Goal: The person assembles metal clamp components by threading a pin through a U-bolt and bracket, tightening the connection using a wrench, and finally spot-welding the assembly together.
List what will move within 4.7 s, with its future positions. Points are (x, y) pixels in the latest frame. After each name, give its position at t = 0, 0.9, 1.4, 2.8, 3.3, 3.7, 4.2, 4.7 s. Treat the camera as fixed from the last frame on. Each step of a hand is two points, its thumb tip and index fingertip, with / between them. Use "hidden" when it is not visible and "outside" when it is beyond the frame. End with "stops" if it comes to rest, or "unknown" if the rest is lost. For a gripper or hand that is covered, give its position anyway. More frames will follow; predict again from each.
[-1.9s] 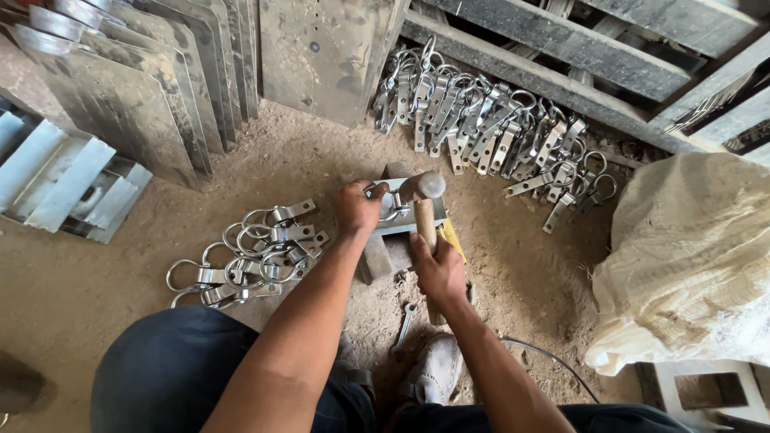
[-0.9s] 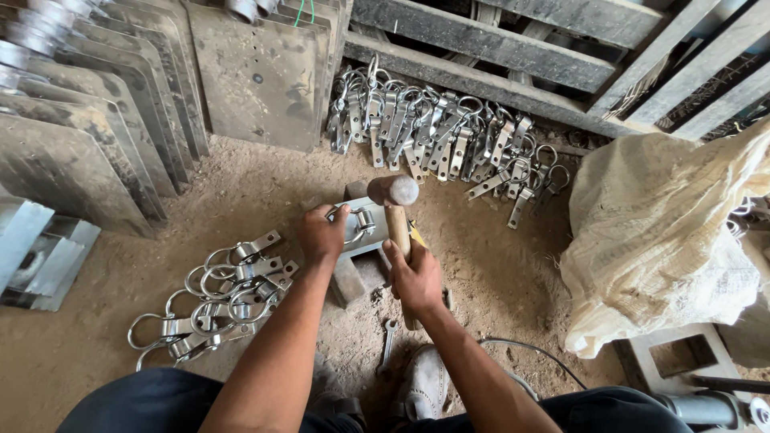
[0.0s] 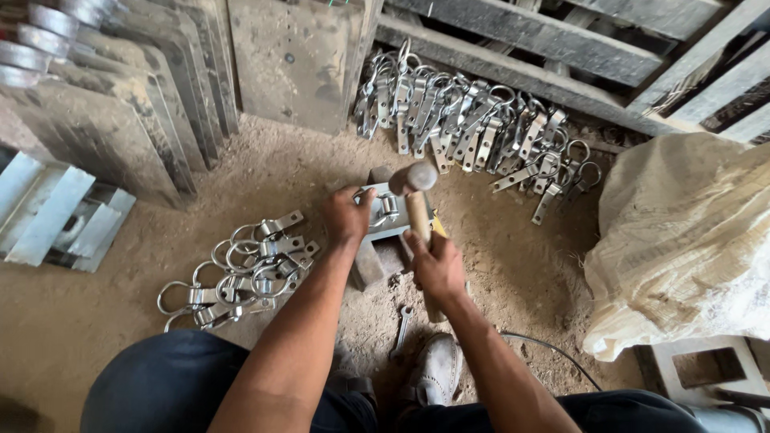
wooden-handled hammer: (420, 220) (420, 230) (421, 233) (435, 214) (412, 233) (489, 201) (442, 216) (438, 221)
right hand: (410, 235)/(413, 252) (407, 243)/(418, 261) (410, 242)/(418, 265) (417, 214)/(420, 241) (401, 239)/(409, 264) (468, 206)/(458, 229) (429, 223)/(435, 256) (427, 223)/(432, 253)

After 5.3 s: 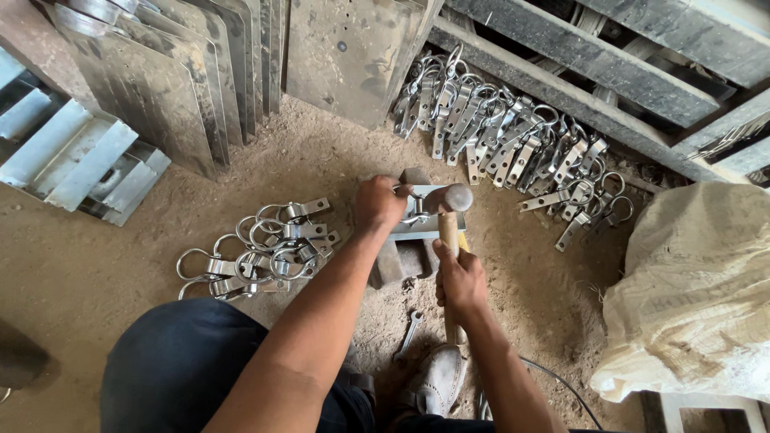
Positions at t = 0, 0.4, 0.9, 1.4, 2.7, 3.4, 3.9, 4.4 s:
wooden-handled hammer: (449, 238) (446, 238) (486, 229) (474, 221) (443, 228) (441, 252) (441, 230) (466, 205)
left hand: (411, 185)/(403, 191) (410, 189)/(402, 192) (406, 188)/(399, 191) (402, 188)/(392, 193) (403, 187)/(392, 186) (402, 200)/(393, 193) (398, 193)/(393, 201) (402, 187)/(391, 193)
right hand: (439, 244)/(442, 269) (437, 242)/(440, 267) (477, 222)/(474, 248) (465, 219)/(460, 244) (437, 231)/(439, 260) (435, 244)/(446, 270) (437, 228)/(436, 261) (460, 215)/(451, 238)

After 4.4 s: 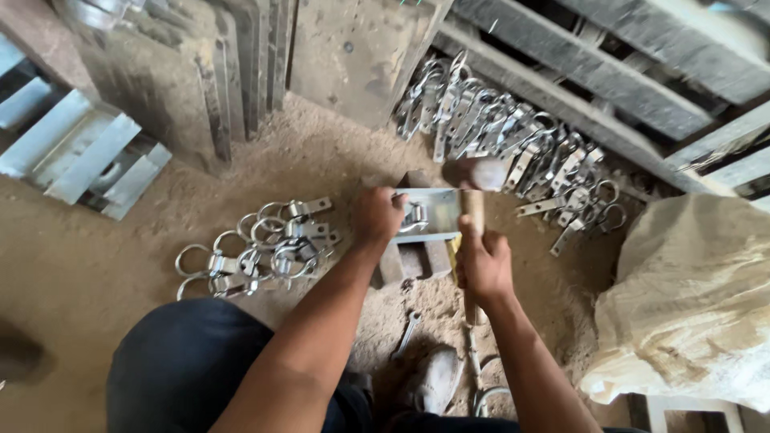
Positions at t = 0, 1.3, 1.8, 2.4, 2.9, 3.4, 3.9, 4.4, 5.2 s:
wooden-handled hammer: (473, 218) (466, 238) (499, 240) (507, 288) (499, 302) (515, 311) stops
metal tray bracket with ring latch: (419, 215) (416, 219) (415, 220) (412, 221) (415, 220) (408, 222) (403, 225) (424, 242) (459, 242)
yellow welding ground clamp: (455, 247) (455, 247) (455, 247) (455, 247) (455, 247) (461, 252) (461, 237) (469, 278) (469, 278)
left hand: (407, 197)/(395, 203) (407, 203)/(393, 210) (388, 212)/(392, 207) (388, 217)/(365, 192) (384, 215)/(369, 188) (441, 210)/(428, 188) (448, 239)/(438, 198) (429, 286)/(448, 270) (458, 317)/(435, 267)
right hand: (465, 227)/(455, 249) (453, 232)/(453, 267) (490, 238)/(488, 261) (496, 294)/(507, 309) (495, 272)/(509, 268) (466, 233)/(459, 226) (466, 245)/(457, 238) (477, 255)/(456, 272) (466, 278)/(461, 256)

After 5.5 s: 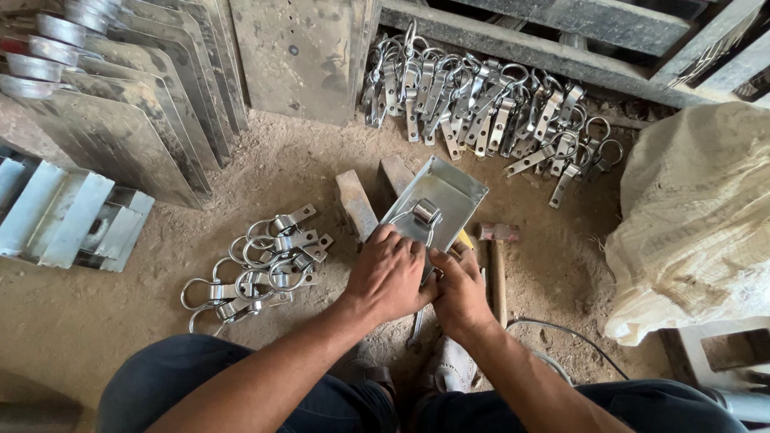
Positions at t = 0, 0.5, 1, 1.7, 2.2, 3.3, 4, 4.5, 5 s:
metal tray bracket with ring latch: (430, 216) (454, 234) (456, 234) (454, 221) (443, 221) (409, 222) (403, 205) (386, 210) (383, 209)
left hand: (434, 285)/(410, 257) (440, 297)/(432, 266) (446, 290)/(433, 269) (460, 299)/(431, 255) (451, 300)/(411, 265) (367, 182)/(372, 206) (428, 234)/(405, 218) (417, 260)/(394, 232) (409, 253)/(390, 244)
right hand: (436, 252)/(439, 236) (445, 248)/(440, 245) (446, 250)/(437, 252) (474, 225)/(451, 227) (469, 227)/(446, 231) (440, 238)/(436, 238) (455, 222)/(444, 220) (486, 263)/(511, 248) (486, 273)/(502, 267)

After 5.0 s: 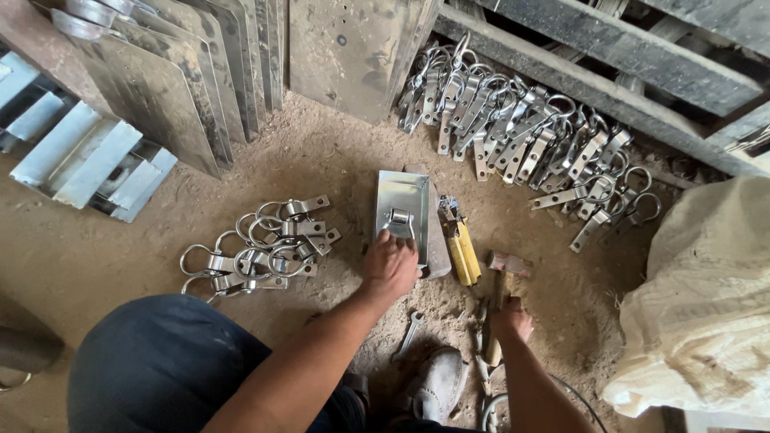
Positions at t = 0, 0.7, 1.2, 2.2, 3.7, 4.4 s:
wooden-handled hammer: (500, 296) (474, 240) (417, 245) (408, 238) (421, 256) (507, 299)
left hand: (418, 268)/(400, 255) (408, 253)/(401, 255) (406, 256)/(402, 258) (405, 258)/(401, 257) (412, 283)/(388, 261) (412, 276)/(385, 255)
right hand: (491, 303)/(509, 300) (476, 234)/(469, 244) (424, 231)/(420, 262) (418, 234)/(413, 262) (430, 243)/(428, 265) (498, 299)/(515, 305)

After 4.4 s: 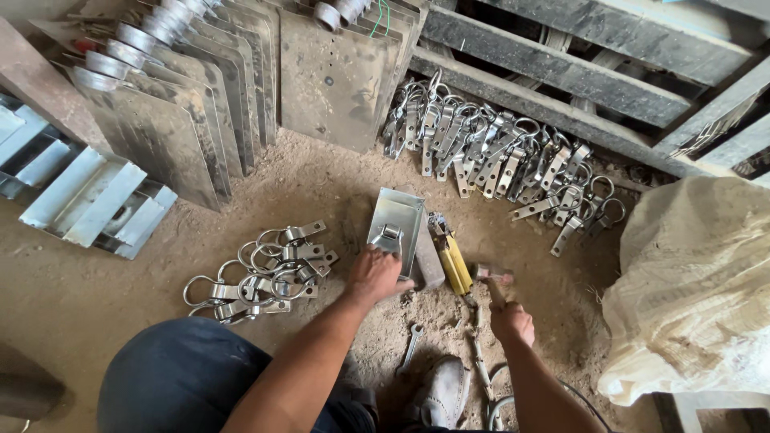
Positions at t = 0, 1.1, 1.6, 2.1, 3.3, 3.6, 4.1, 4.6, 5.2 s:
wooden-handled hammer: (498, 300) (510, 283) stops
metal tray bracket with ring latch: (393, 233) (398, 231) (396, 234) (395, 229) (385, 231) (378, 228) (374, 216) (396, 222) (379, 220)
yellow welding ground clamp: (451, 260) (466, 225) (457, 239) (455, 250) (459, 249) (456, 253) (457, 252) (484, 266) (484, 266)
left hand: (410, 284)/(383, 268) (402, 193)/(408, 179) (402, 195)/(409, 186) (410, 276)/(392, 262) (372, 193)/(370, 205) (360, 190)/(355, 215) (352, 180)/(349, 209) (383, 184)/(370, 216) (370, 187)/(357, 197)
right hand: (490, 302)/(506, 307) (448, 249)/(450, 244) (460, 252)/(460, 248) (456, 272)/(456, 268) (460, 275)/(461, 272) (467, 272)/(467, 270) (472, 279)/(471, 278) outside outside

